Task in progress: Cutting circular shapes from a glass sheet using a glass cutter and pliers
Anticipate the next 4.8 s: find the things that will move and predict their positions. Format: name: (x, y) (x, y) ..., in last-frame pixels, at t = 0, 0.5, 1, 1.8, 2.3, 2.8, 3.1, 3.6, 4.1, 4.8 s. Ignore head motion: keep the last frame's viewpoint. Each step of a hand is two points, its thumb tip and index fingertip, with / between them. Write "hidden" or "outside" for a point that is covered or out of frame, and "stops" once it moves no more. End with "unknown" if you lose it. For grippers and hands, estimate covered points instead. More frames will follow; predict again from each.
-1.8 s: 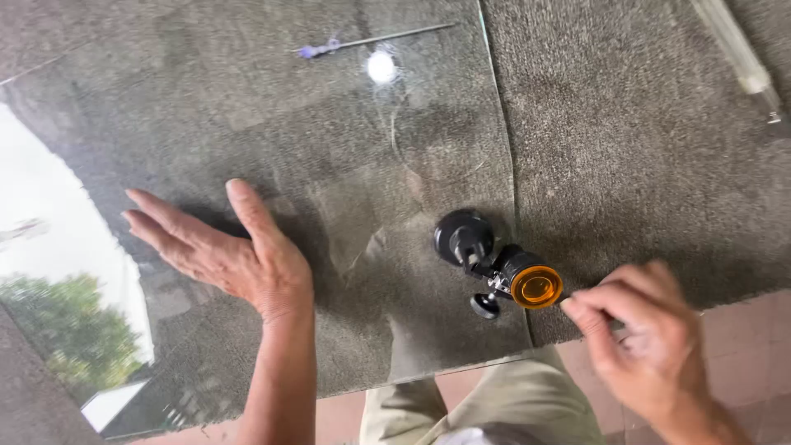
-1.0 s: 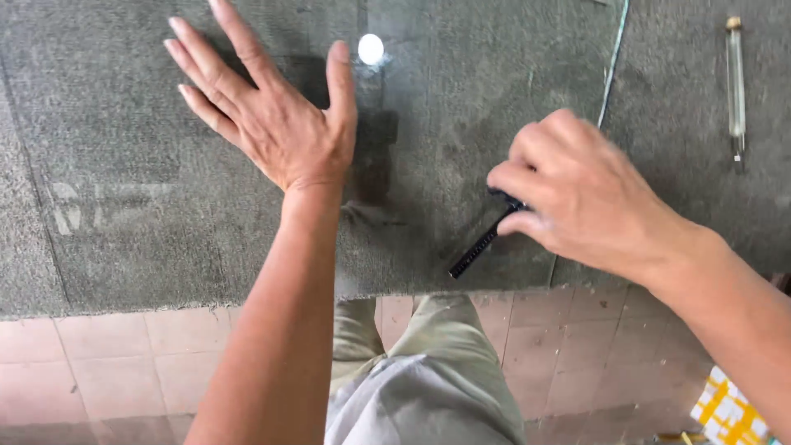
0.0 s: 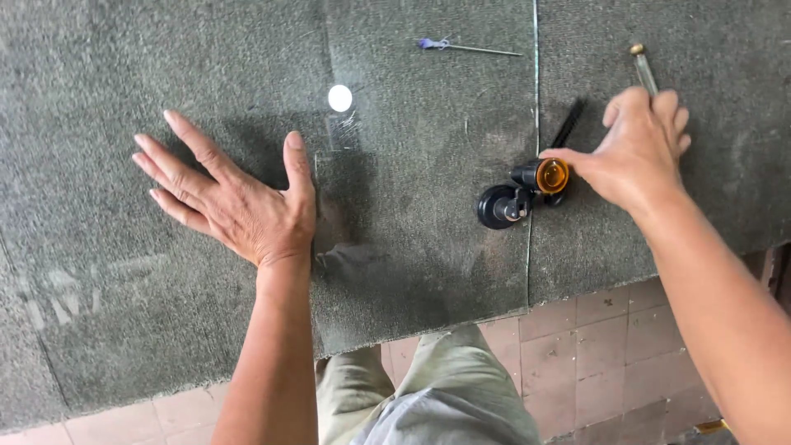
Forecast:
black circle cutter with suction cup and orange cap: (529, 188) (532, 213) (547, 230) (537, 234) (478, 290) (364, 233) (361, 229) (517, 280) (529, 288) (521, 290)
clear pen glass cutter with brass end: (646, 77) (646, 77) (646, 77) (646, 77) (637, 130) (557, 224) (583, 199) (659, 151) stops
left hand: (296, 132)/(169, 121) (301, 133)/(174, 116) (373, 171)/(296, 118) (506, 246)/(502, 199) (481, 318)/(470, 298) (383, 258)/(360, 244) (374, 255)/(352, 238) (518, 315)/(516, 291) (523, 299)/(525, 267) (500, 302)/(496, 259)
right hand: (546, 152)/(608, 120) (552, 220)/(605, 208) (597, 200)/(626, 175) (553, 204)/(568, 180) (651, 148)/(659, 152) (576, 242)/(583, 236) (599, 219)/(608, 217) (627, 211)/(590, 204) (591, 263)/(593, 268) (593, 260)/(586, 260)

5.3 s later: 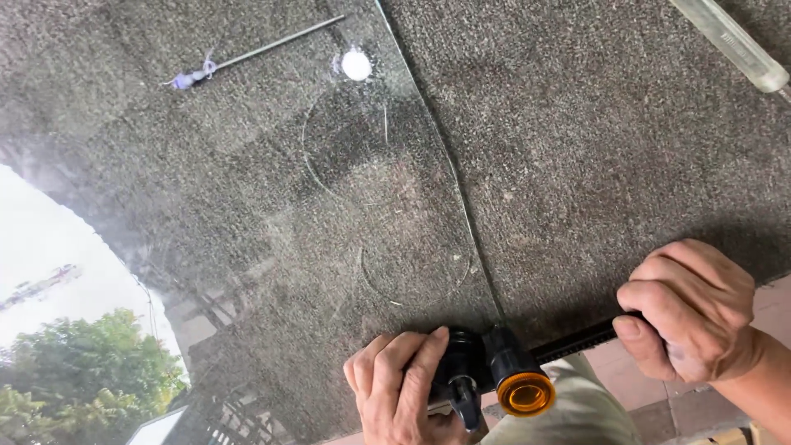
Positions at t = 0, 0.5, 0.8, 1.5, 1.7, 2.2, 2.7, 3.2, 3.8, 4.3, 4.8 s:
black circle cutter with suction cup and orange cap: (497, 368) (495, 370) (496, 369) (500, 370) (504, 370) (503, 361) (505, 372) (472, 404) (470, 379) (497, 375) (511, 359)
thin metal swab with purple tip: (257, 51) (257, 51) (257, 51) (257, 51) (257, 51) (257, 51) (257, 51) (257, 51) (257, 51) (257, 51) (309, 3)
left hand: (459, 384)/(443, 330) (480, 408)/(428, 337) (479, 411)/(432, 342) (467, 405)/(444, 341) (472, 411)/(445, 344) (467, 397)/(448, 338) (487, 395)/(451, 343) (479, 387)/(454, 342) (483, 393)/(449, 339) (488, 412)/(448, 368) (211, 330)/(114, 348)
right hand: (626, 324)/(627, 302) (632, 314)/(635, 306) (629, 313)/(634, 307) (624, 311)/(632, 302) (628, 317)/(637, 309) (621, 320)/(631, 308) (649, 355)/(648, 325) outside (444, 402)/(483, 391) (441, 356)/(470, 358) (347, 37)/(316, 5)

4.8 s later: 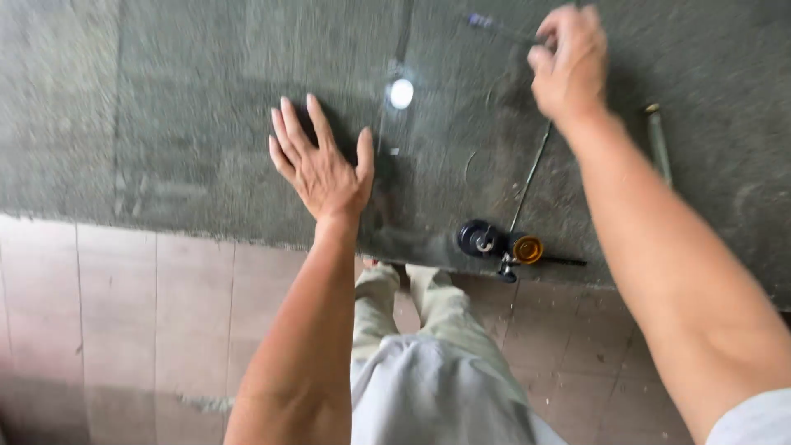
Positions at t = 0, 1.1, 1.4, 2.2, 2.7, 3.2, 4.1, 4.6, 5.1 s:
thin metal swab with purple tip: (509, 31) (541, 209) (527, 204) (456, 240) (476, 290) (479, 285) (568, 157) (491, 45) (489, 46)
left hand: (365, 131)/(309, 98) (372, 126)/(313, 91) (370, 136)/(313, 94) (372, 129)/(315, 93) (375, 131)/(317, 94) (373, 133)/(316, 95) (377, 131)/(315, 93) (386, 128)/(320, 92) (382, 135)/(320, 95)
right hand: (539, 55)/(546, 35) (568, 215)/(554, 221) (561, 206)/(533, 210) (449, 273)/(445, 267) (469, 321)/(463, 317) (474, 320)/(468, 317) (569, 193)/(565, 207) (511, 55)/(534, 45) (574, 258)/(571, 244)

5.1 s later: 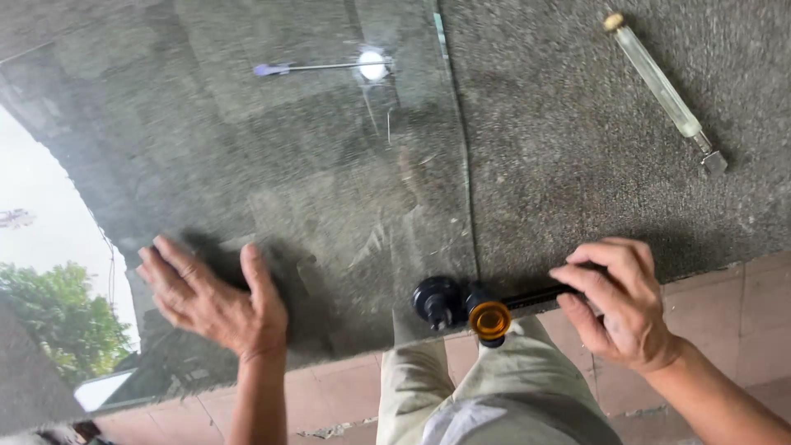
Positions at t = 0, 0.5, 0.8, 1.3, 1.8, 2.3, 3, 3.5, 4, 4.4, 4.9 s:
black circle cutter with suction cup and orange cap: (470, 307) (462, 322) (467, 323) (450, 326) (394, 350) (377, 364) (476, 270) (482, 285) (458, 330) (465, 322) (507, 299)
left hand: (250, 250)/(159, 242) (264, 245)/(193, 228) (265, 248)/(186, 230) (252, 254)/(156, 244) (246, 254)/(143, 256) (257, 238)/(156, 244) (251, 245)/(140, 248) (244, 252)/(140, 247) (335, 293)/(241, 252) (455, 323)/(433, 287) (496, 324)/(498, 303)
right hand: (562, 298)/(556, 271) (563, 297)/(562, 296) (557, 298)/(564, 295) (452, 386)/(458, 387) (395, 388)/(407, 387) (393, 352)/(345, 318) (516, 250)/(564, 217) (501, 294)/(565, 285) (485, 304)/(497, 283) (427, 316)/(432, 294) (613, 197)/(608, 202)

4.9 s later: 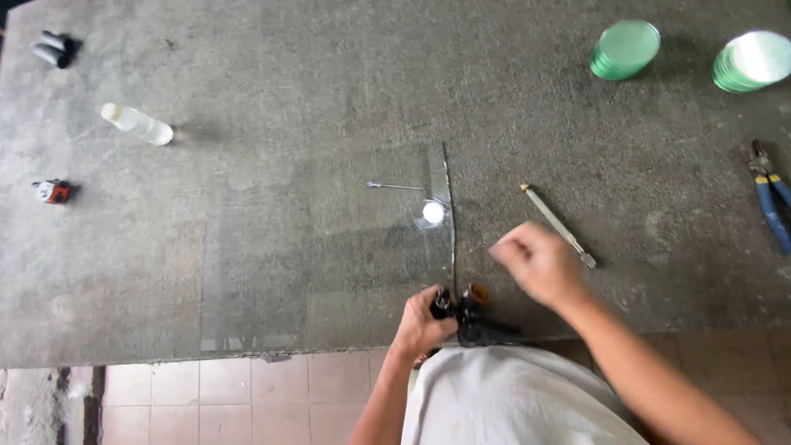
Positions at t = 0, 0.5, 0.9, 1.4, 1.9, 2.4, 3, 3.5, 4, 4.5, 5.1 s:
black circle cutter with suction cup and orange cap: (463, 315) (495, 153) (516, 162) stops
clear pen glass cutter with brass end: (556, 224) (571, 237) (601, 284) (471, 325) (464, 327) (453, 325) (548, 254) (580, 243) (618, 229) (449, 188) (423, 176)
thin metal swab with purple tip: (395, 187) (395, 187) (395, 187) (395, 187) (395, 187) (395, 187) (397, 184) (508, 250) (515, 215) stops
left hand: (452, 323)/(455, 308) (498, 166)/(492, 159) (513, 171)/(478, 169) (332, 269)/(298, 259) (333, 269)/(298, 259) (332, 268)/(298, 259) (386, 200)/(387, 171) (488, 243)/(489, 252) (394, 209)/(369, 195) (301, 209)/(269, 207) (303, 208)/(267, 203)
right hand: (499, 247)/(500, 251) (581, 257)/(595, 261) (609, 303)/(614, 300) (485, 344)/(488, 333) (476, 347)/(479, 342) (461, 342)/(468, 333) (544, 271)/(553, 274) (571, 252)/(578, 266) (601, 239)/(598, 243) (448, 199)/(457, 199) (428, 185)/(431, 184)

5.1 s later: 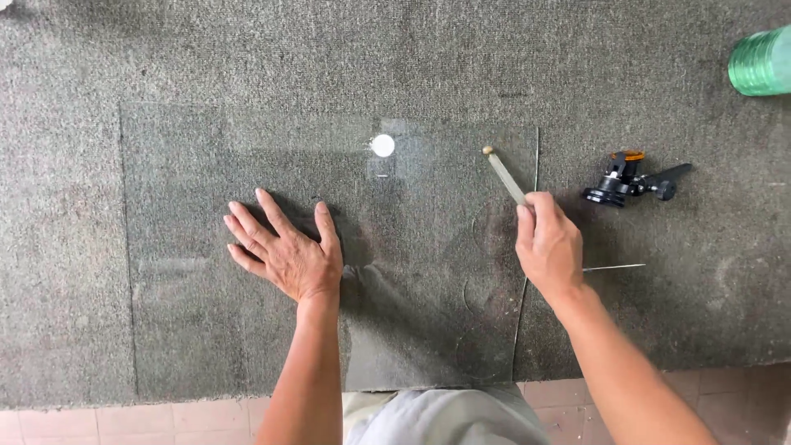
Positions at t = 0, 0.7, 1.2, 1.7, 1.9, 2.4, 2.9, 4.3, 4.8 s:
clear pen glass cutter with brass end: (515, 190) (574, 155) (540, 149) (529, 149) (528, 148) (525, 153) (526, 162) (516, 233) (513, 260)
right hand: (523, 206)/(525, 205) (529, 147)/(525, 147) (502, 135)/(503, 136) (497, 131)/(502, 138) (498, 130)/(501, 140) (500, 135)/(500, 146) (508, 136)/(506, 147) (489, 203)/(497, 222) (488, 230)/(495, 251)

